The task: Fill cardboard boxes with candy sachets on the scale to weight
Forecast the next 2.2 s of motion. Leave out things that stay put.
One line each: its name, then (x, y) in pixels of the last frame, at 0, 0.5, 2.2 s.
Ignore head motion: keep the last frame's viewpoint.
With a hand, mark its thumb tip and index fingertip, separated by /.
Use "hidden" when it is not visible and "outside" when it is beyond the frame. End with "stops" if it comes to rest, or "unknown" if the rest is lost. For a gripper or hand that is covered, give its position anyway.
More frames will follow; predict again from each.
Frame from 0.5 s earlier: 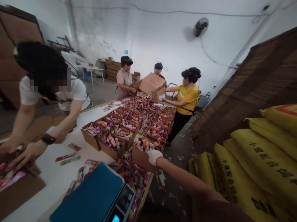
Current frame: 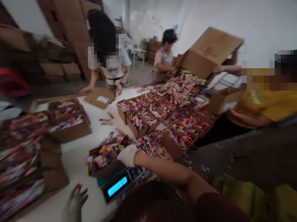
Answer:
right hand: (125, 162)/(124, 164) (129, 144)/(125, 141) (110, 147)/(107, 151)

